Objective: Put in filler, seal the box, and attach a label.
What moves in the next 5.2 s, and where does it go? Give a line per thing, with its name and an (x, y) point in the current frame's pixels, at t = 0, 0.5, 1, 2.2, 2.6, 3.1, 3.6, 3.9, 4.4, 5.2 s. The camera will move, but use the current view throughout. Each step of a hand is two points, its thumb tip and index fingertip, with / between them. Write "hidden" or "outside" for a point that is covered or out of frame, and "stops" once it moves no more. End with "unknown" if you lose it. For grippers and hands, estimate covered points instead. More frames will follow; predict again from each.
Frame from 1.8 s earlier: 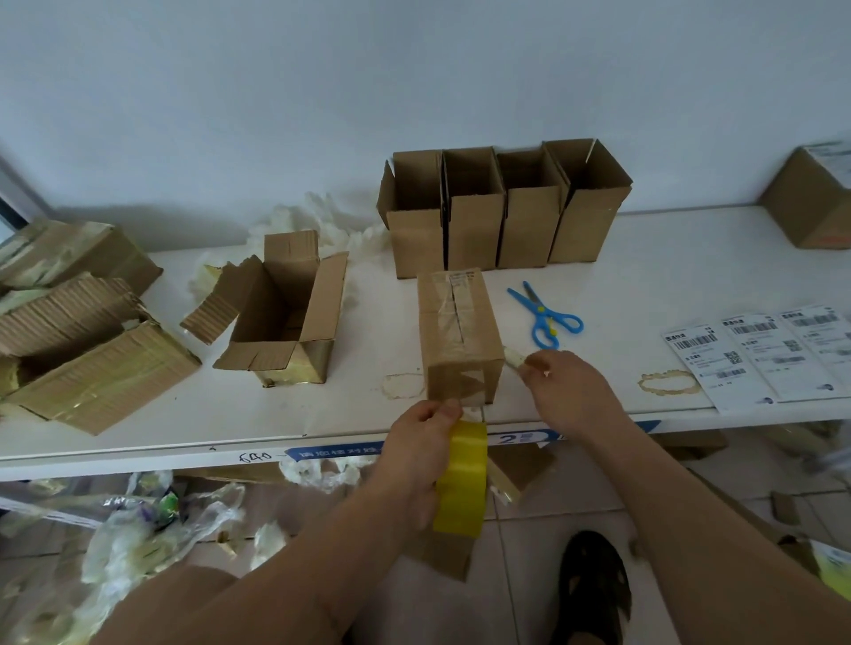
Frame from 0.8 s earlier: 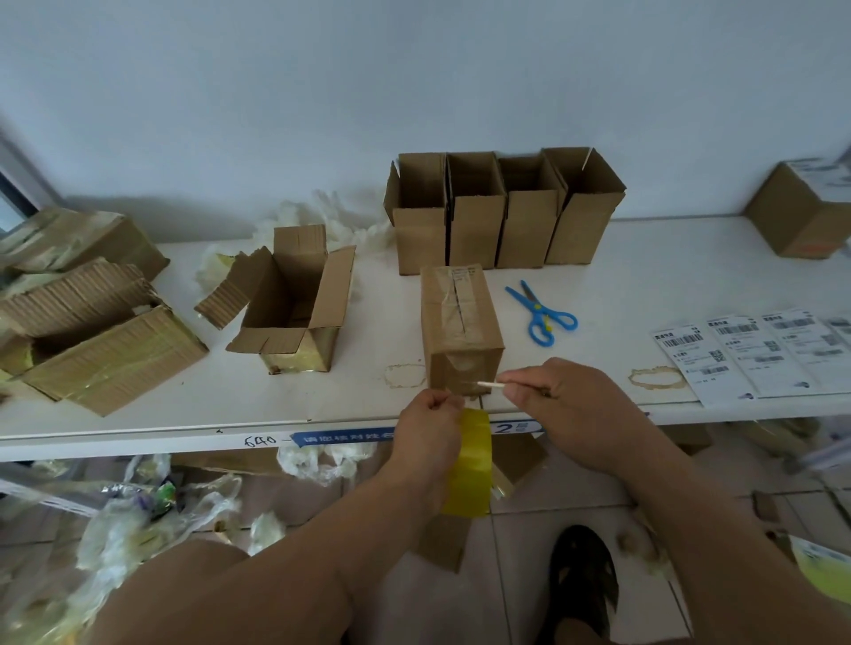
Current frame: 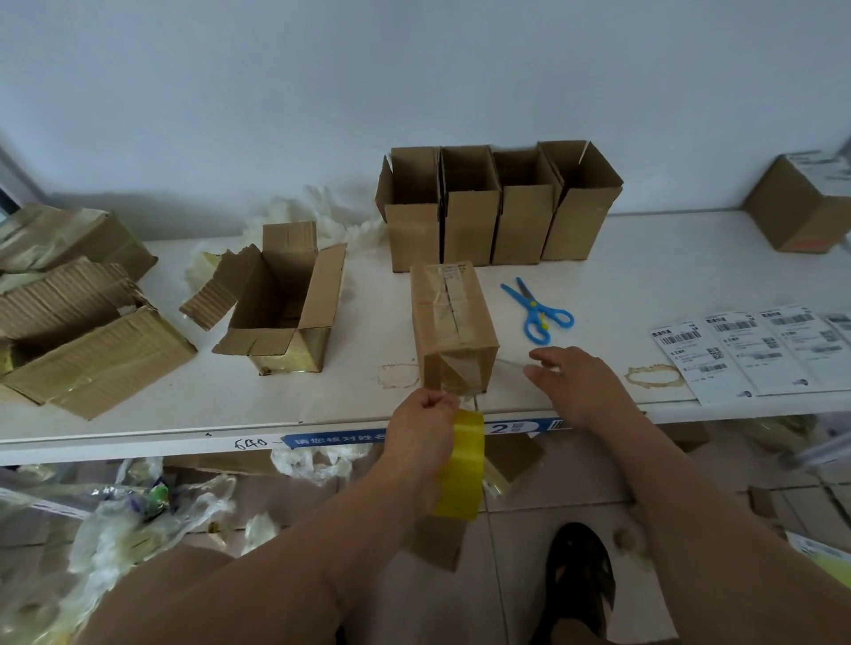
yellow tape roll: (460, 464) (450, 469) (430, 473) (393, 415) (397, 408) (379, 404) (337, 355) (344, 360) stops
cream utility knife: (529, 372) hidden hidden (537, 405) stops
left hand: (449, 390)/(455, 392) (441, 393)/(450, 398) (438, 392)/(440, 403) (391, 368)/(374, 340) (389, 368)/(399, 361) (367, 352)/(374, 350) (390, 333)/(391, 312) (441, 241)/(432, 242) (471, 264)/(449, 276) (476, 261)/(457, 284)
right hand: (530, 357)/(530, 344) (443, 362)/(441, 324) (442, 367)/(442, 326) (412, 362)/(401, 372) (410, 359)/(399, 361) (414, 348)/(417, 321) (459, 351)/(485, 293) (442, 364)/(492, 291) (433, 365)/(469, 324) (444, 371)/(472, 321)

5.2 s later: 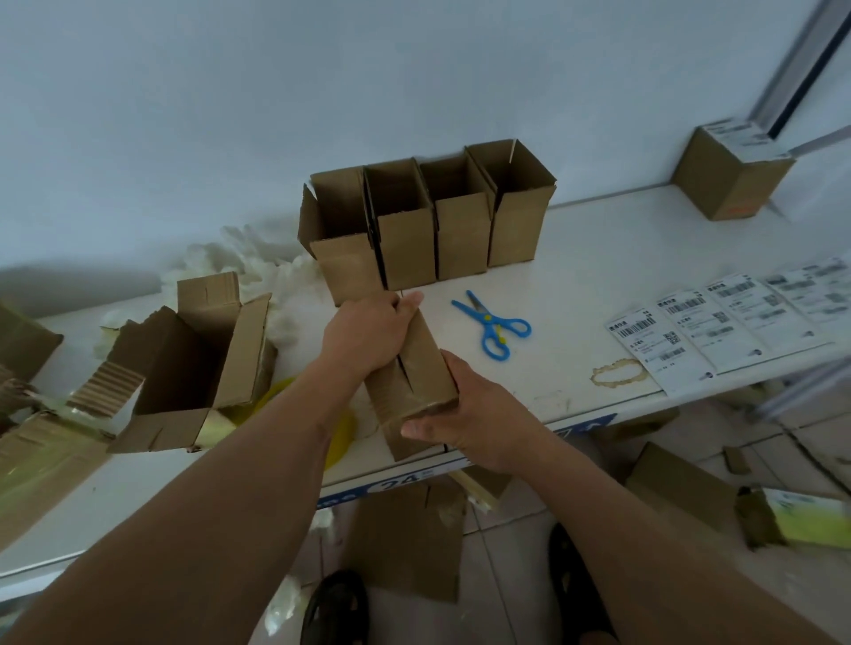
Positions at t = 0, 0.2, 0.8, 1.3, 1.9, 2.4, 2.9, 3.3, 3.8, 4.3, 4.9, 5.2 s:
white shipping label: (661, 350) (661, 350) (661, 350) (645, 342) (632, 329) (488, 318) (407, 332) (397, 343) (400, 348) (404, 348) (402, 353) (400, 355)
left hand: (415, 288)/(401, 313) (445, 276)/(426, 277) (638, 347)/(620, 338) (631, 344)/(607, 344) (579, 339)/(555, 341) (412, 347)/(401, 355) (370, 367)/(355, 355) (379, 367)/(367, 354) (391, 370)/(375, 355) (392, 370)/(374, 359) stops
right hand: (397, 424)/(420, 357) (497, 388)/(507, 350) (658, 340)/(686, 340) (642, 348)/(683, 340) (654, 315)/(656, 302) (512, 305)/(519, 303) (425, 321)/(431, 319) (418, 329)/(421, 325) (420, 330)/(427, 329) (424, 329)/(431, 328) (426, 336)/(431, 333) (418, 342)/(428, 333)

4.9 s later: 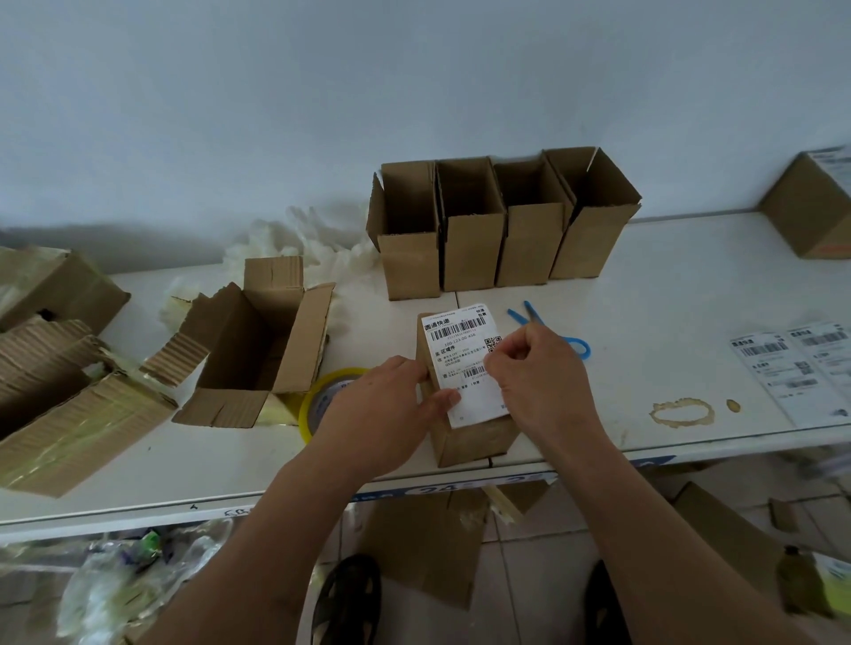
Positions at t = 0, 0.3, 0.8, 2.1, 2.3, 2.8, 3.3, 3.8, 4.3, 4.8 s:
left hand: (457, 382)/(433, 363) (450, 383)/(427, 363) (457, 384)/(437, 382) (455, 386)/(432, 396) (454, 384)/(430, 395) (458, 395)/(430, 405) (466, 382)/(433, 381) (481, 398)/(450, 389) (481, 395)/(450, 387) (463, 398)/(448, 402)
right hand: (491, 350)/(498, 348) (483, 355)/(494, 348) (490, 352)/(497, 349) (483, 359)/(491, 350) (482, 357)/(503, 339) (416, 321)/(450, 313) (421, 305)/(454, 301) (436, 309)/(463, 300) (400, 320)/(444, 321) (479, 356)/(510, 351)

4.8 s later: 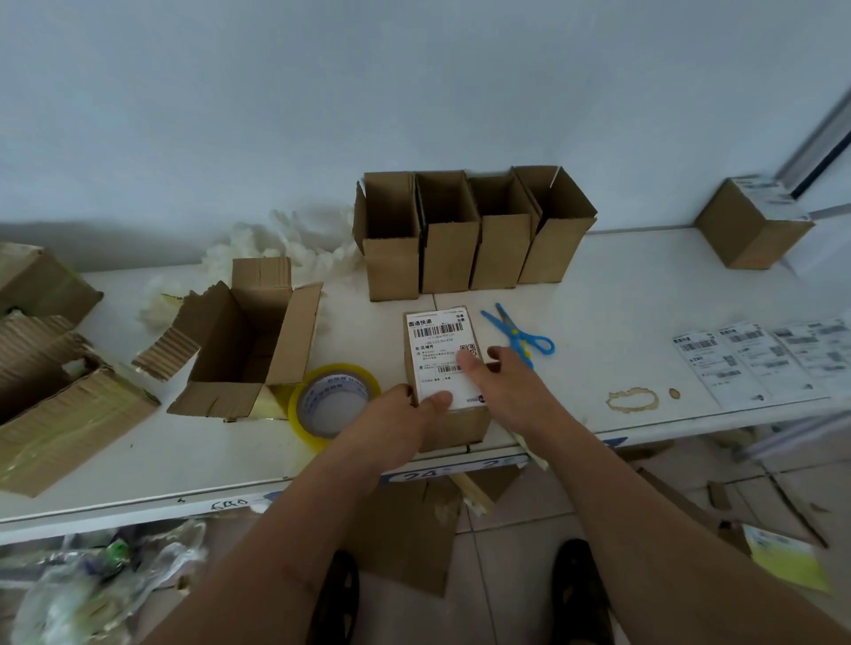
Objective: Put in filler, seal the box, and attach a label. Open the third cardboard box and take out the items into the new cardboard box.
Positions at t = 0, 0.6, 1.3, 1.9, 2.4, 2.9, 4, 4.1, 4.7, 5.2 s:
new sealed cardboard box: (445, 380) (470, 386) (705, 264) (732, 239) (723, 235) (726, 223) (720, 225) stops
white shipping label: (445, 358) (474, 357) (723, 231) (743, 216) (737, 213) (739, 200) stops
open box with torn corrugated flap: (56, 404) (56, 404) (56, 404) (56, 404) (56, 404) (56, 404) (56, 404) (56, 404) (56, 404) (3, 422)
left hand: (445, 386)/(430, 393) (451, 466)/(438, 400) (650, 312)/(635, 290) (685, 269)/(674, 254) (682, 264)/(676, 250) (683, 262)/(679, 241) (335, 375)/(318, 357) (259, 390)/(249, 373) outside outside
right hand: (458, 350)/(484, 347) (493, 372)/(494, 378) (725, 260)/(706, 279) (745, 232)/(739, 253) (756, 216)/(727, 251) (755, 207)/(728, 243) (411, 336)/(416, 334) (356, 349)/(364, 345) outside outside

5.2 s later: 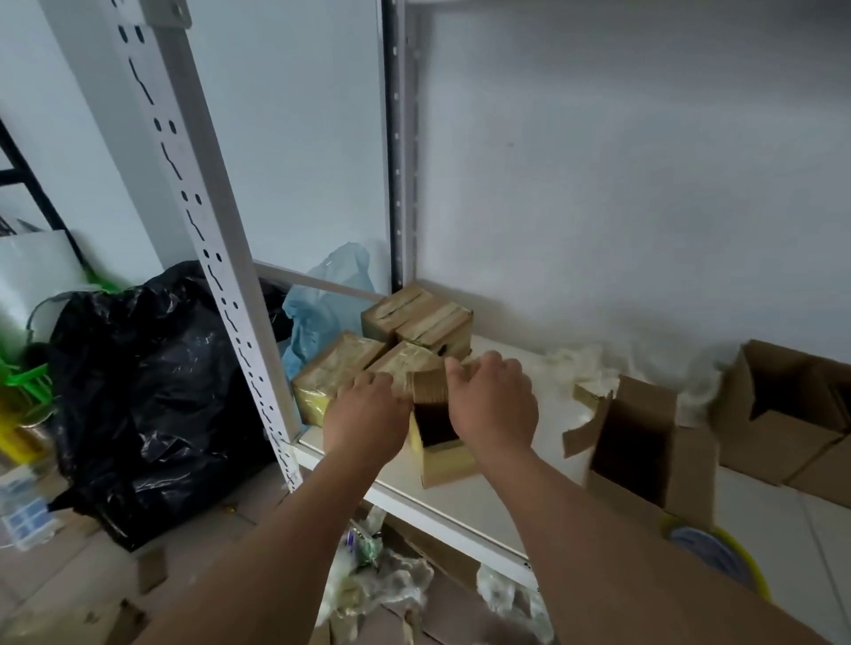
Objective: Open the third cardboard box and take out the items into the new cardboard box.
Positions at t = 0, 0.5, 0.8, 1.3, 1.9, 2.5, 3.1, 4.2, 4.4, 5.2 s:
open box with torn corrugated flap: (441, 428) (488, 448) stops
old box with wrinkled yellowish tape: (403, 370) (403, 370) (400, 393) (411, 364) (657, 361) outside outside outside outside outside
left hand: (403, 388)/(390, 382) (377, 384)/(356, 377) (387, 383)/(367, 388) (393, 350)/(381, 357) (651, 365)/(588, 339) outside outside/(811, 555) outside/(823, 560) outside/(824, 567) (846, 620)/(815, 570)
right hand: (457, 352)/(483, 362) (400, 335)/(412, 367) (407, 349)/(429, 370) (432, 338)/(450, 341) (680, 345)/(711, 329) outside outside outside outside outside

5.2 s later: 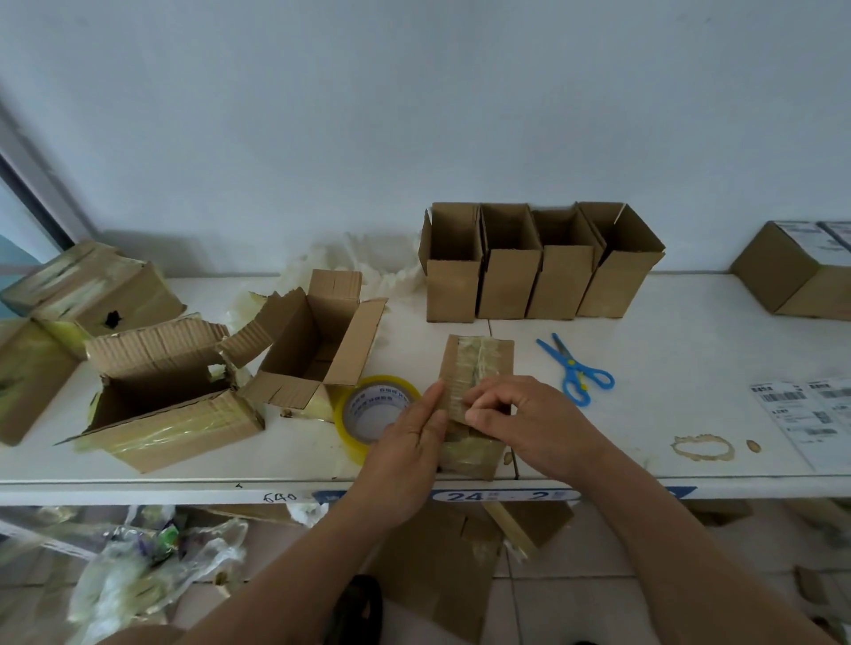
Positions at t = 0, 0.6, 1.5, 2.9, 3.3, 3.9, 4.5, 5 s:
cream utility knife: hidden (572, 462) (602, 468) (609, 437) (606, 383) (600, 388) (600, 405) (621, 379)
old box with wrinkled yellowish tape: (475, 402) (485, 398) (505, 398) (498, 398) (506, 394) (500, 417) (501, 419) (483, 407)
left hand: (445, 407)/(443, 378) (492, 415)/(476, 369) (518, 420)/(504, 378) (486, 432)/(503, 380) (517, 428)/(495, 387) (468, 444)/(477, 409) (484, 441)/(475, 411) (450, 402)/(469, 379)
right hand: (466, 411)/(465, 419) (544, 433)/(556, 428) (595, 433)/(596, 449) (585, 430)/(572, 416) (611, 380)/(601, 374) (601, 385)/(588, 368) (597, 403)/(581, 387) (617, 377)/(604, 366)

